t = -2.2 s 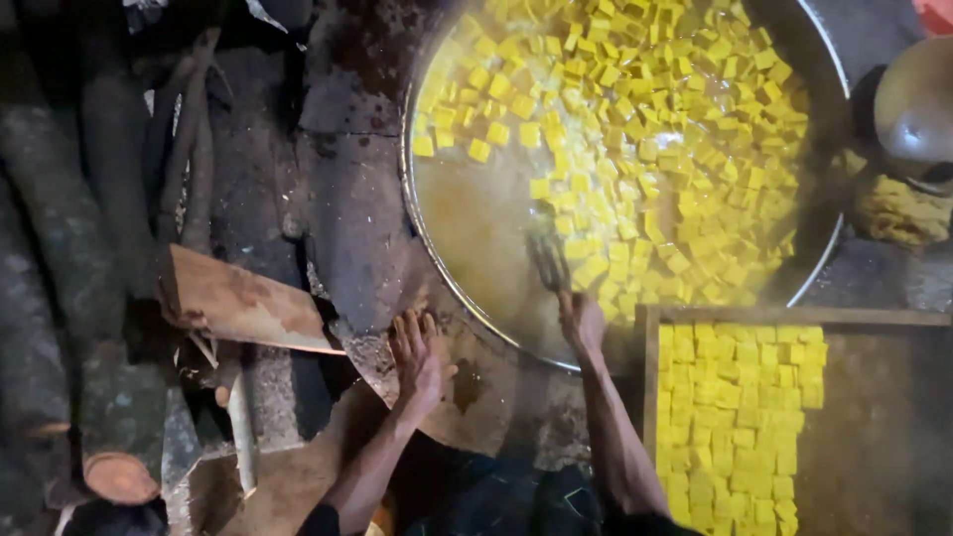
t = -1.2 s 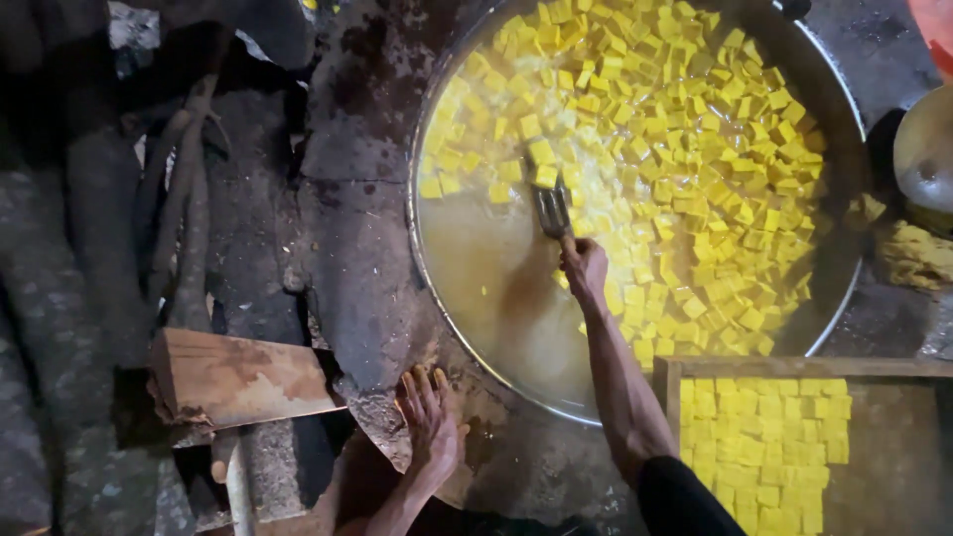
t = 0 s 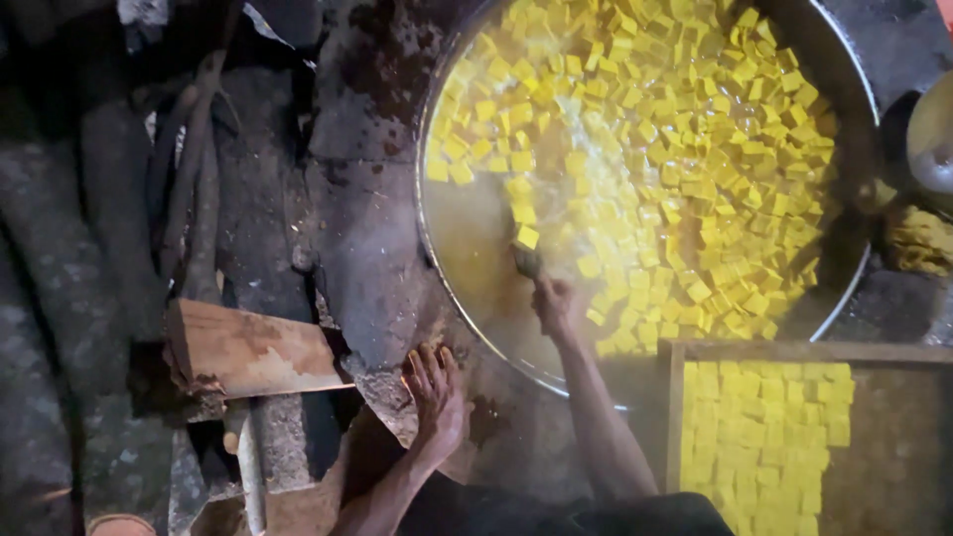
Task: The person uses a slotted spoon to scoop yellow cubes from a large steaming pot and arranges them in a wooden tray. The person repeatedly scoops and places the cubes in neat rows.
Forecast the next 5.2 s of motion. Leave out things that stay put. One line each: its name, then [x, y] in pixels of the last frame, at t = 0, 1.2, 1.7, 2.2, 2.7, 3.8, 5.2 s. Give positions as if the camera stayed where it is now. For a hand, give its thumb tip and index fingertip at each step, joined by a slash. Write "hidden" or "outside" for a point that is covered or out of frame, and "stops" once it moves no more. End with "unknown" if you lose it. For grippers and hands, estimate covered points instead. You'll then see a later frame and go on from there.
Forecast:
slotted metal spoon: [526, 250] outside outside outside outside outside [569, 262]
scoop of yellow tofu cubes: [523, 208] outside [844, 525] [817, 505] [819, 489] hidden hidden
left hand: [472, 403]/[443, 350] [586, 374]/[584, 340] [771, 476]/[795, 456] [825, 466]/[854, 471] [822, 468]/[847, 473] [811, 506]/[845, 499] [468, 401]/[440, 355]
right hand: [542, 272]/[537, 292] outside outside outside outside outside [579, 300]/[590, 304]

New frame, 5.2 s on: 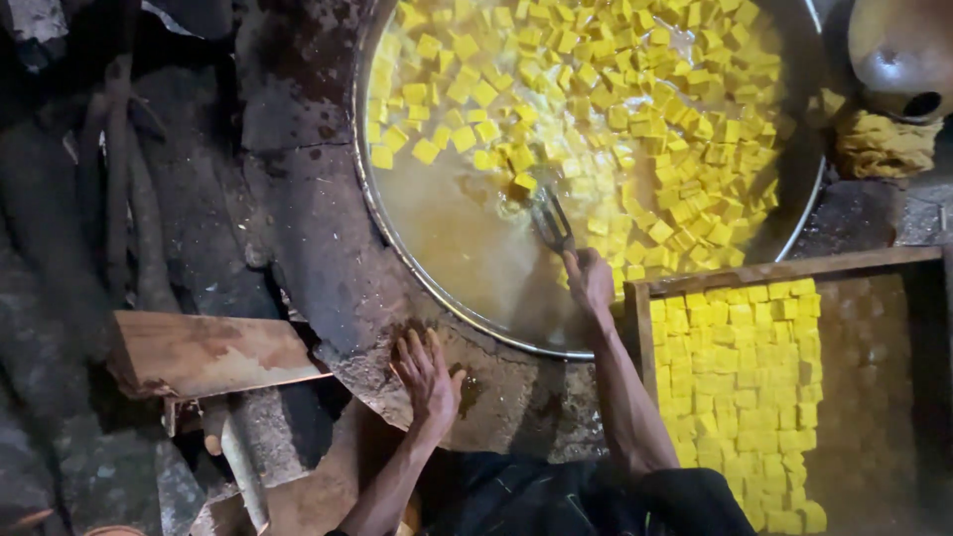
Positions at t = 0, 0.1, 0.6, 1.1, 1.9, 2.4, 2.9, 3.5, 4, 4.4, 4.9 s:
slotted metal spoon: [549, 217] [544, 217] [518, 194] [484, 194] [522, 220] [517, 117] [747, 375] outside outside outside outside
scoop of yellow tofu cubes: hidden hidden hidden hidden [518, 183] [509, 59] [736, 311] [807, 513] [767, 490] [756, 473] [750, 458]
left hand: [464, 374]/[428, 332] [464, 373]/[430, 331] [463, 369]/[429, 326] [463, 367]/[430, 325] [461, 369]/[428, 325] [454, 365]/[421, 320] [447, 344]/[417, 303] [677, 395]/[691, 363] [790, 497]/[827, 507] [788, 519]/[806, 513] [802, 517]/[825, 519]
right hand: [565, 256]/[577, 259] [563, 258]/[572, 261] [534, 228]/[542, 234] [507, 225]/[516, 228] [532, 256]/[534, 266] [533, 184]/[533, 184] [748, 443]/[749, 439] outside outside outside outside

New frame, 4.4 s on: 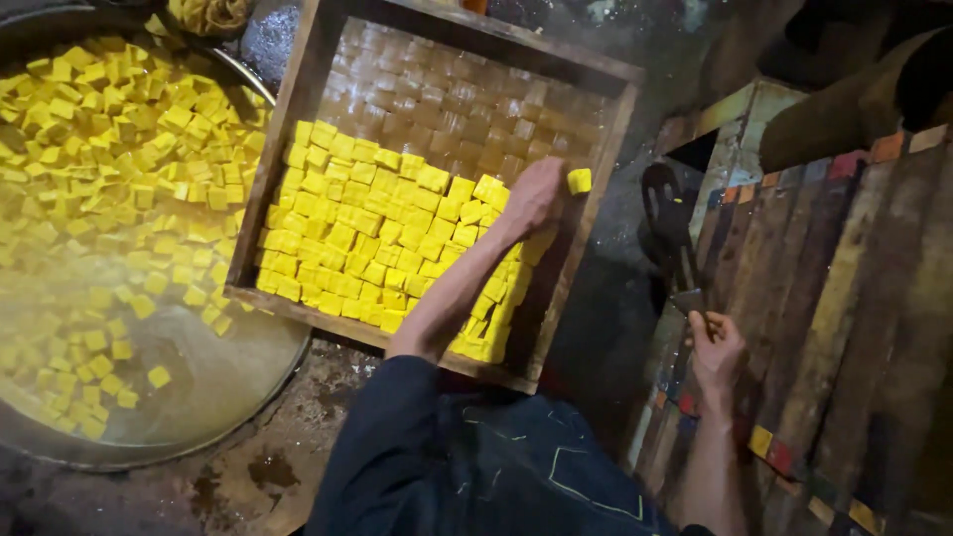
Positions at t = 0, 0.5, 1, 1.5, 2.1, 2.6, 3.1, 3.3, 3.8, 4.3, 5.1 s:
slotted metal spoon: [672, 238] [669, 237] [678, 243] [626, 203] [239, 343] [134, 337] [198, 340] [210, 321] [97, 270] [410, 127] [437, 141]
scoop of yellow tofu cubes: [529, 191] [521, 185] [518, 175] hidden hidden hidden hidden hidden hidden hidden hidden
scoop of yellow tofu cubes: hidden hidden hidden hidden hidden hidden [190, 328] [197, 303] [63, 241] [385, 94] [392, 141]
left hand: [561, 191]/[561, 173] [574, 172]/[583, 151] [447, 156]/[446, 145] [421, 173]/[426, 154] [283, 466]/[213, 484] [283, 468]/[217, 482] [282, 464]/[220, 477] [286, 461]/[224, 472] [284, 455]/[221, 466] [265, 245]/[232, 226] [352, 146]/[357, 109]
right hand: [692, 314]/[700, 315] [687, 314]/[688, 313] [689, 319]/[688, 319] [649, 284]/[652, 287] [293, 344]/[315, 331] [163, 338]/[176, 320] [241, 351]/[258, 342] [240, 327]/[262, 320] [183, 290]/[190, 287] [460, 169]/[474, 162] [483, 207]/[490, 193]

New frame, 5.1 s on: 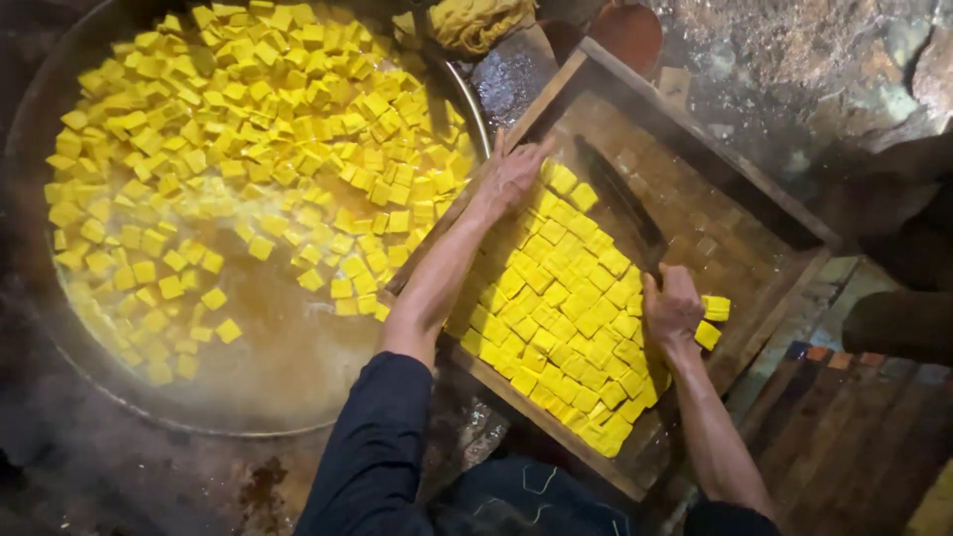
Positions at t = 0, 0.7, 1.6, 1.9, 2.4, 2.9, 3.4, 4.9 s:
slotted metal spoon: [621, 201] [323, 290] [241, 230] [242, 226] [293, 217] [291, 145] [655, 201] [691, 224]
scoop of yellow tofu cubes: [560, 179] [543, 120] [543, 120] [543, 120] [543, 120] [543, 120] [543, 120] hidden
scoop of yellow tofu cubes: hidden hidden [199, 214] [197, 208] [267, 196] [260, 116] [644, 175] [627, 214]
left hand: [527, 171]/[550, 140] [328, 405]/[259, 402] [327, 400]/[264, 395] [326, 401]/[266, 393] [329, 401]/[267, 391] [331, 396]/[268, 386] [356, 311]/[329, 288] [605, 178]/[618, 167]
right hand: [640, 281]/[654, 271] [394, 312]/[406, 312] [269, 249]/[285, 250] [293, 260]/[304, 252] [329, 249]/[344, 254] [362, 202]/[364, 201] [690, 259]/[707, 254] [724, 300]/[743, 298]

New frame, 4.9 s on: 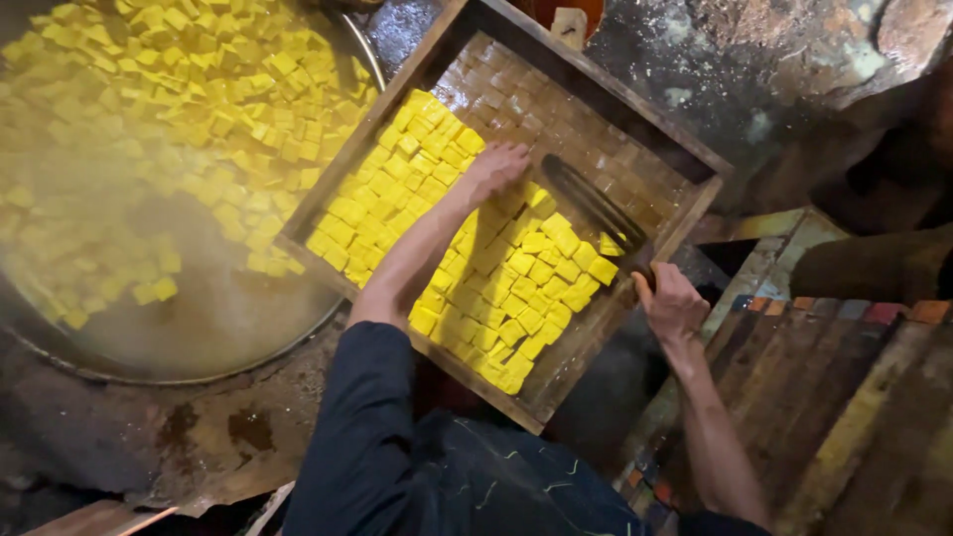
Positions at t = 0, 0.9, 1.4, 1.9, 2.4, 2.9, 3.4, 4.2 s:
slotted metal spoon: [596, 205] [583, 183] [570, 190] [242, 319] [175, 299] [228, 205] [609, 244] [657, 245]
scoop of yellow tofu cubes: [543, 205] [536, 188] [523, 194] hidden hidden hidden hidden hidden
scoop of yellow tofu cubes: hidden hidden hidden hidden [137, 279] [185, 181] [583, 222] [636, 220]
left hand: [517, 172]/[529, 160] [503, 167]/[514, 140] [263, 364]/[254, 348] [267, 436]/[192, 430] [268, 439]/[191, 435] [283, 426]/[208, 426] [297, 355]/[269, 341] [564, 196]/[561, 177]
right hand: [637, 277]/[654, 273] [622, 254]/[637, 247] [613, 246]/[626, 233] [308, 332]/[326, 327] [206, 313]/[224, 319] [309, 253]/[317, 249] [656, 300]/[672, 291] [714, 305]/[724, 300]

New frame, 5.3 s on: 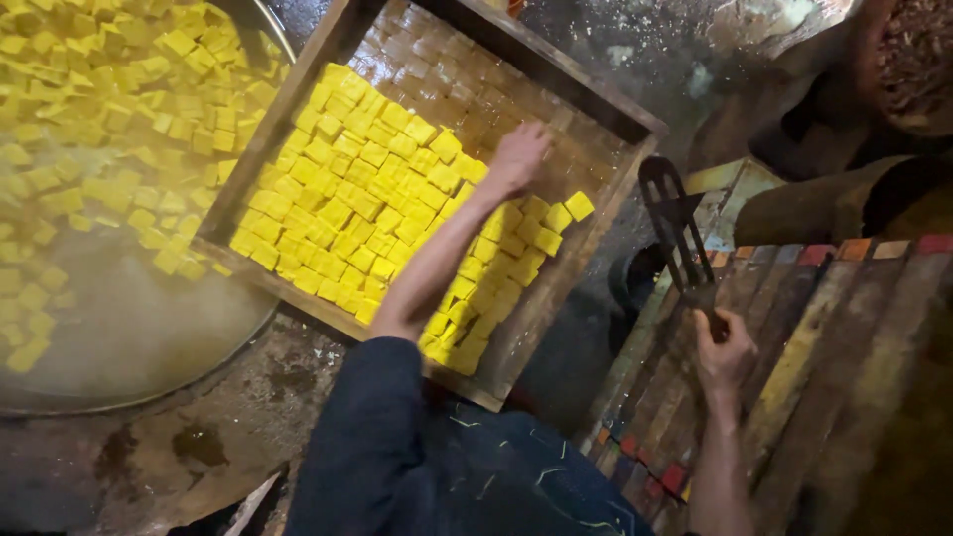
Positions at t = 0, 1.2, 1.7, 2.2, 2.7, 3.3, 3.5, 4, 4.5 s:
slotted metal spoon: [677, 231] [306, 238] [175, 318] [134, 295] [46, 293] [124, 313] [48, 339] [91, 180] [430, 86]
scoop of yellow tofu cubes: hidden hidden hidden [76, 278] outside [99, 315] [7, 338] [50, 164] [409, 63]
left hand: [548, 164]/[550, 147] [190, 434]/[146, 445] [211, 451]/[134, 467] [205, 450]/[132, 463] [208, 448]/[136, 463] [209, 445]/[135, 462] [209, 446]/[133, 462] [215, 433]/[138, 446] [266, 197]/[234, 169]
right hand: [700, 314]/[718, 312] [374, 293]/[382, 289] [222, 331]/[245, 323] [162, 310]/[183, 300] [105, 298]/[123, 291] [163, 309]/[189, 297] [114, 331]/[132, 322] [209, 216]/[214, 211] [475, 138]/[491, 133]

